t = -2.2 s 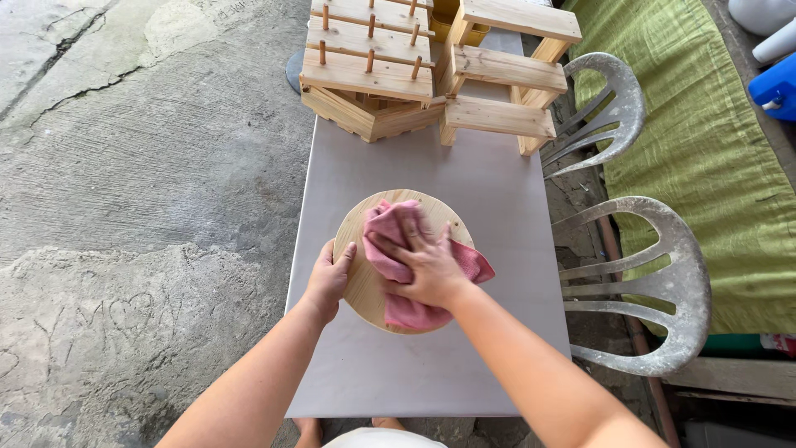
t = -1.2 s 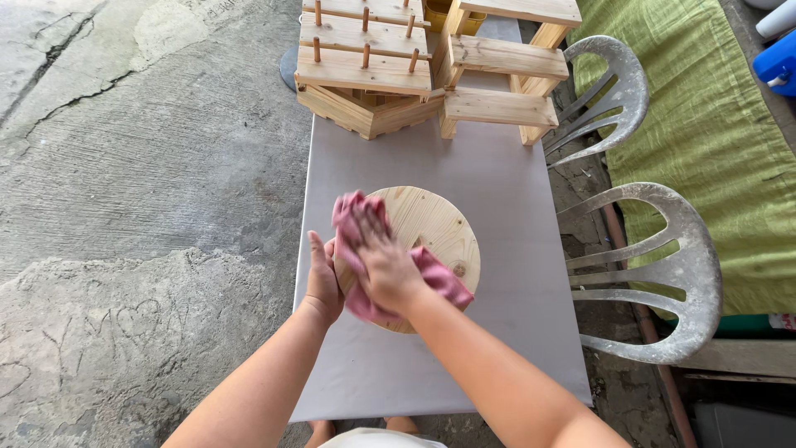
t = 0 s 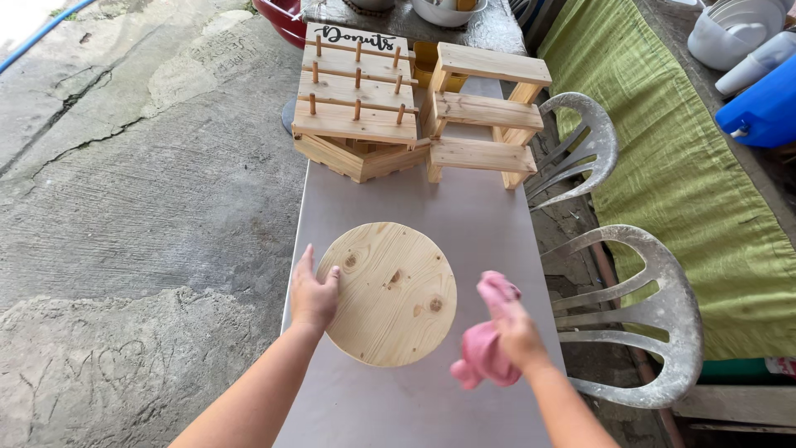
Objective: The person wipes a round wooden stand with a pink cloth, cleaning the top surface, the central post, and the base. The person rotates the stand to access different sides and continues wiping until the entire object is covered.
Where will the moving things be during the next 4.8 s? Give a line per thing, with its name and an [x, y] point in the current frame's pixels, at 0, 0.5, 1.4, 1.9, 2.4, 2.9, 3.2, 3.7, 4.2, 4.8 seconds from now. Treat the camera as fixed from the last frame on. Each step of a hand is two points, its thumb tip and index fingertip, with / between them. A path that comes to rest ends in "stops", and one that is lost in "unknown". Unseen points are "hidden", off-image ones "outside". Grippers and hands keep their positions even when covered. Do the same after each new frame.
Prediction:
pink cloth: [489, 333] [429, 282] [432, 311] [418, 276] [423, 272] [434, 307] [381, 272] [438, 290] [351, 332] [358, 283]
left hand: [339, 268]/[309, 248] [394, 292]/[384, 253] [390, 288]/[377, 251] [389, 288]/[379, 253] [391, 288]/[379, 251] [354, 292]/[337, 249] [337, 267]/[339, 259] [334, 274]/[342, 262] [315, 262]/[343, 283] [322, 275]/[334, 273]
right hand: [497, 309]/[482, 289] [426, 268]/[436, 235] [430, 342]/[425, 293] [404, 280]/[399, 249] [399, 271]/[403, 237] [429, 311]/[424, 282] [366, 263]/[367, 237] [437, 274]/[440, 249] [344, 347]/[333, 320] [328, 291]/[342, 253]

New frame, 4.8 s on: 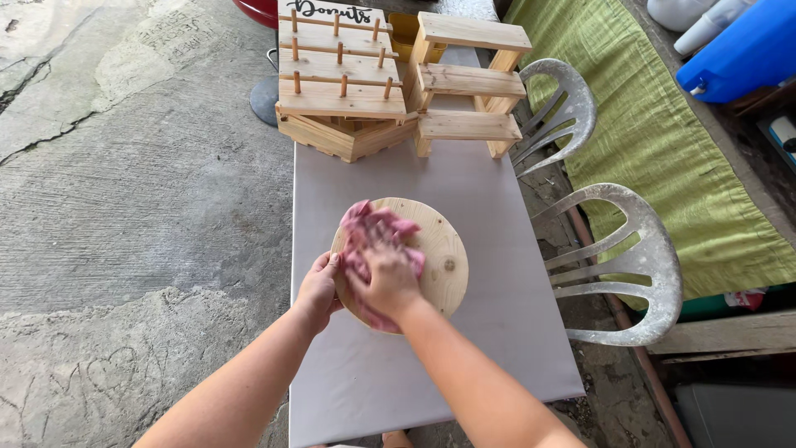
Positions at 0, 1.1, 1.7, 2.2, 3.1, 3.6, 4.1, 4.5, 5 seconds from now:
round wooden stand: [399, 265] [398, 267] [398, 266] [401, 265] [411, 259] [413, 257] [416, 260] stops
pink cloth: [377, 259] [446, 256] [459, 261] [449, 299] [432, 229] [447, 289] [433, 250] [434, 233] [422, 228]
left hand: [335, 255]/[345, 253] [411, 272]/[403, 235] [412, 271]/[402, 235] [413, 269]/[402, 233] [405, 285]/[401, 251] [407, 288]/[398, 248] [407, 286]/[398, 246] [405, 288]/[399, 248] [427, 252]/[381, 201]
right hand: [348, 269]/[357, 232] [437, 250]/[440, 229] [453, 250]/[455, 238] [444, 309]/[436, 295] [421, 225]/[416, 213] [435, 297]/[423, 270] [419, 254]/[413, 228] [424, 228]/[420, 213] [462, 199]/[413, 204]

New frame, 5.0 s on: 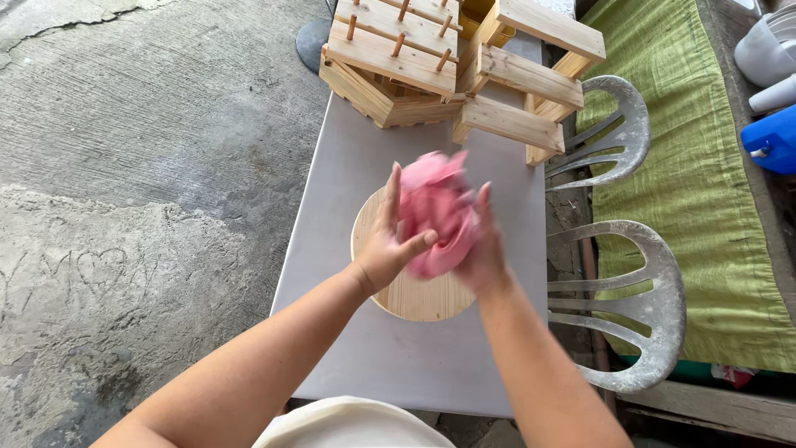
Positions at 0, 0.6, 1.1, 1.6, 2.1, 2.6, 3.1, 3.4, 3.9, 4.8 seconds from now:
round wooden stand: [420, 250] [414, 249] [414, 240] [414, 241] [411, 243] [414, 247] [414, 247] [406, 246] stops
pink cloth: [438, 214] [396, 242] [380, 277] [403, 204] [362, 297] [327, 208] [478, 238] [429, 235] [360, 246] [487, 276]
left hand: [436, 240]/[402, 174] [432, 265]/[428, 214] [383, 302]/[396, 258] [429, 205]/[431, 166] [362, 318]/[376, 281] [351, 232]/[315, 200] [399, 285]/[388, 242] [363, 267]/[331, 217] [334, 236]/[341, 236] [425, 246]/[413, 203]
right hand: [488, 195]/[435, 186] [424, 248]/[442, 210] [429, 240]/[439, 208] [431, 237]/[440, 206] [428, 238]/[436, 205] [433, 248]/[426, 224] [500, 221]/[495, 229] [411, 256]/[427, 217] [356, 273]/[352, 237] [525, 262]/[512, 262]

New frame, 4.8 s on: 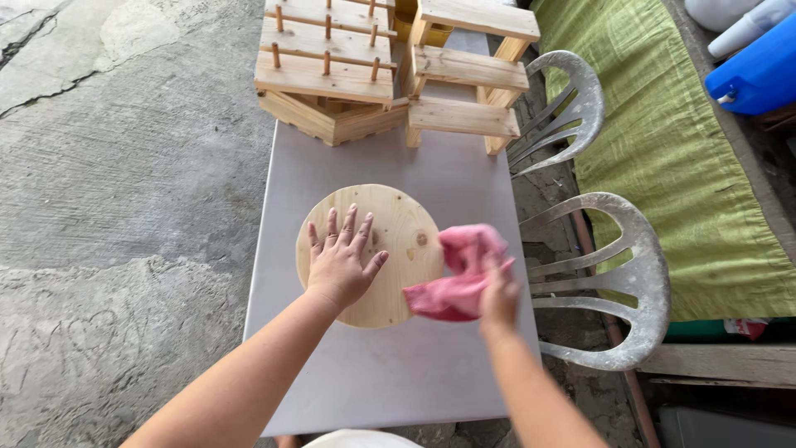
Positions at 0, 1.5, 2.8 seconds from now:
pink cloth: [460, 274] [476, 221] [476, 221]
left hand: [384, 256]/[367, 214] [328, 230]/[305, 210] [306, 250]/[283, 252]
right hand: [493, 254]/[483, 255] [404, 212]/[400, 212] [489, 243]/[489, 221]

